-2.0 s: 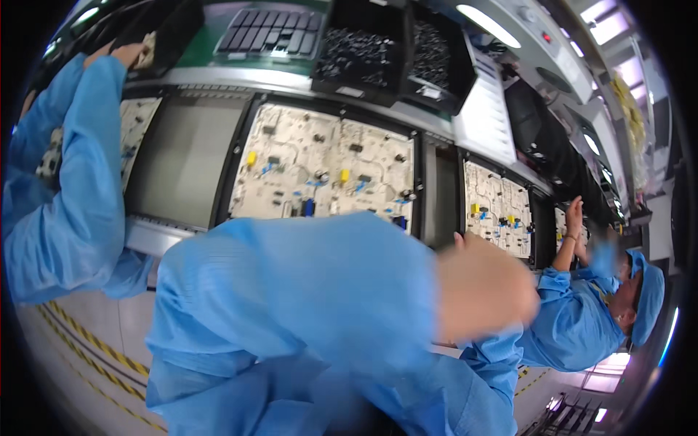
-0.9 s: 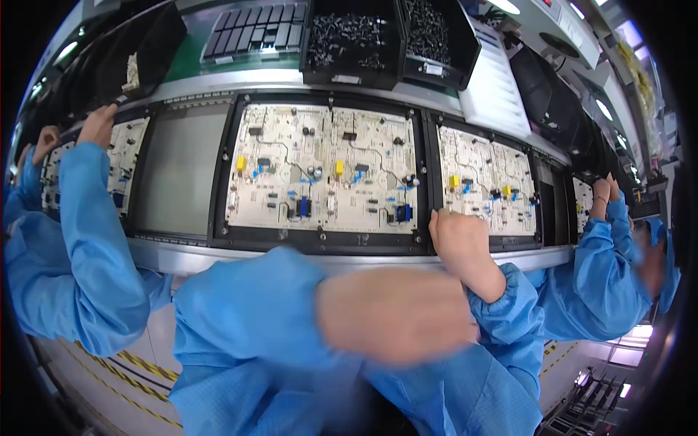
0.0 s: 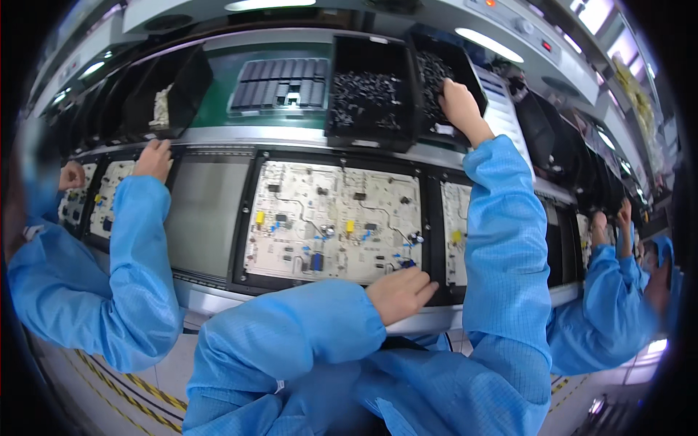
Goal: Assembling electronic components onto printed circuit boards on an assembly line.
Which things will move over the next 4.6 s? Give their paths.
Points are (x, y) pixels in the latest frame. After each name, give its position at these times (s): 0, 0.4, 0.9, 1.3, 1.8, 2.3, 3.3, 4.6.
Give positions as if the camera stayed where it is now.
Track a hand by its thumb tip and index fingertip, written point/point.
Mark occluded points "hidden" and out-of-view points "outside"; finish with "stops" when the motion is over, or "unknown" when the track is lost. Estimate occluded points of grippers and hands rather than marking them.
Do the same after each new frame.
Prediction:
small black cylindrical capacitor: hidden (484, 135) (497, 177) (500, 182) (495, 189) (482, 204) hidden (493, 209)
left hand: (418, 300)/(436, 286) (427, 295)/(446, 282) (474, 282)/(480, 271) (472, 275)/(476, 266) (470, 275)/(475, 264) (475, 275)/(476, 265) (556, 343)/(559, 320) (304, 105)/(306, 95)
right hand: (445, 98)/(445, 92) (486, 139)/(484, 133) (490, 178)/(492, 174) (491, 179)/(493, 175) (486, 188)/(488, 183) (478, 203)/(474, 199) (445, 101)/(444, 102) (534, 179)/(541, 164)

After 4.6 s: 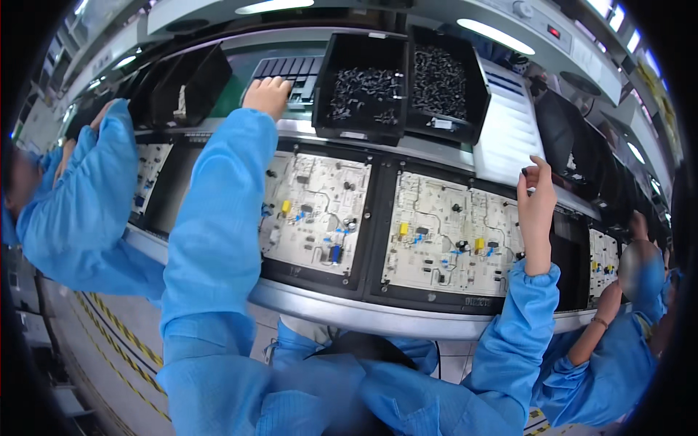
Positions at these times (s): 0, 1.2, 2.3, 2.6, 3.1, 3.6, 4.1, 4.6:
small black cylindrical capacitor: (525, 171) (490, 194) (517, 209) (511, 212) (511, 216) (513, 216) hidden hidden
left hand: (280, 98)/(283, 89) (408, 192)/(412, 183) (404, 193)/(408, 184) (382, 97)/(377, 90) (372, 111)/(365, 105) (378, 92)/(374, 87) (371, 214)/(380, 202) (383, 206)/(383, 217)
right hand: (522, 177)/(530, 158) (491, 197)/(492, 190) (519, 213)/(518, 207) (516, 215)/(513, 210) (515, 219)/(511, 211) (514, 218)/(512, 210) (504, 86)/(503, 85) (503, 75)/(505, 76)

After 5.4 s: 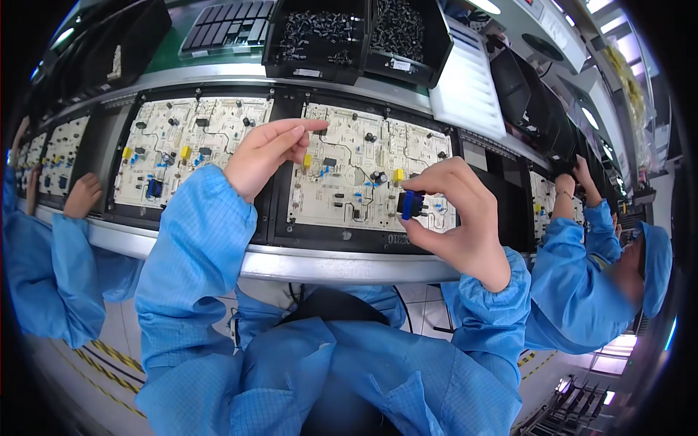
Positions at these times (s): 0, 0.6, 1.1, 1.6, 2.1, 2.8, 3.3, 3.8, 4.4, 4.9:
blue and black transformer: (411, 204) (394, 218) (375, 209) (373, 204) (368, 208) stops
small black capacitor with bent leads: hidden hidden hidden (312, 122) (316, 129) (324, 120) (294, 99) (357, 131) (423, 222) (420, 222)
left hand: (302, 129)/(322, 126) (308, 127)/(328, 116) (310, 108)/(327, 115) (310, 102)/(329, 117) (300, 103)/(324, 110) (315, 109)/(333, 119) (294, 103)/(304, 88) (355, 142)/(361, 126) (420, 230)/(427, 220) (419, 226)/(425, 217)
right hand: (417, 218)/(415, 184) (389, 222)/(392, 206) (381, 218)/(375, 198) (380, 216)/(376, 194) (375, 222)/(371, 198) (427, 34)/(431, 23) (419, 60)/(417, 50) (424, 61)/(420, 56) (472, 38)/(475, 35) (465, 62)/(470, 62)

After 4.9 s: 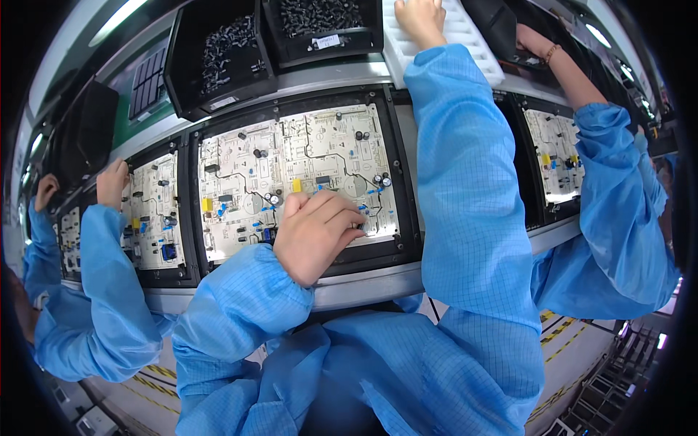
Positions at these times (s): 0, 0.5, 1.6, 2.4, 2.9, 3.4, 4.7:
blue and black transformer: hidden hidden hidden (421, 4) (417, 89) (392, 155) (397, 176)
black box capacitor: hidden hidden (173, 77) (280, 147) (298, 142) stops
left hand: (357, 233)/(359, 221) (359, 233)/(363, 221) (173, 91)/(168, 82) (285, 146)/(286, 134) (301, 138)/(304, 129) (291, 84)/(287, 70) (254, 43)/(248, 43)
right hand: (400, 1)/outside (415, 5)/outside outside outside/(422, 4) (427, 79)/(418, 84) (395, 167)/(383, 137) (404, 189)/(384, 165)

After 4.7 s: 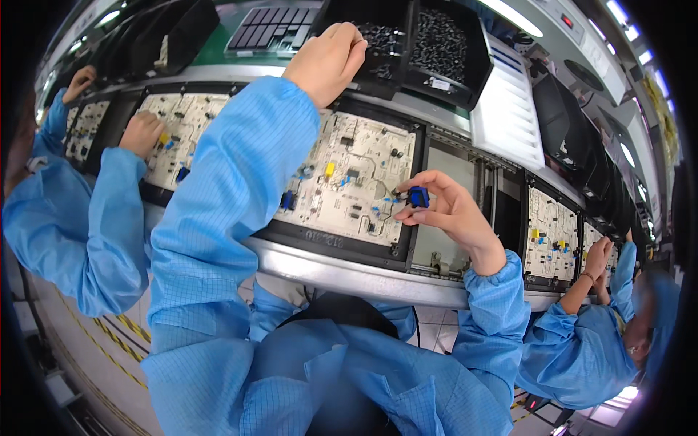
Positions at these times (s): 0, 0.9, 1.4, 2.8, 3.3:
black carrier with cream circuit boards: (552, 238) (552, 238) (552, 238) (530, 225) (486, 210)
blue and black transformer: (418, 197) (390, 221) stops
small black capacitor with bent leads: hidden (344, 95) (346, 94) (359, 108) (364, 116)
left hand: (358, 47)/(352, 44) (346, 108)/(344, 94) (341, 100)/(349, 92) (358, 115)/(364, 105) (363, 122)/(372, 111)
right hand: (417, 212)/(409, 187) (400, 232)/(403, 212) (397, 234)/(401, 212) (481, 254)/(493, 259) (490, 180)/(494, 177)

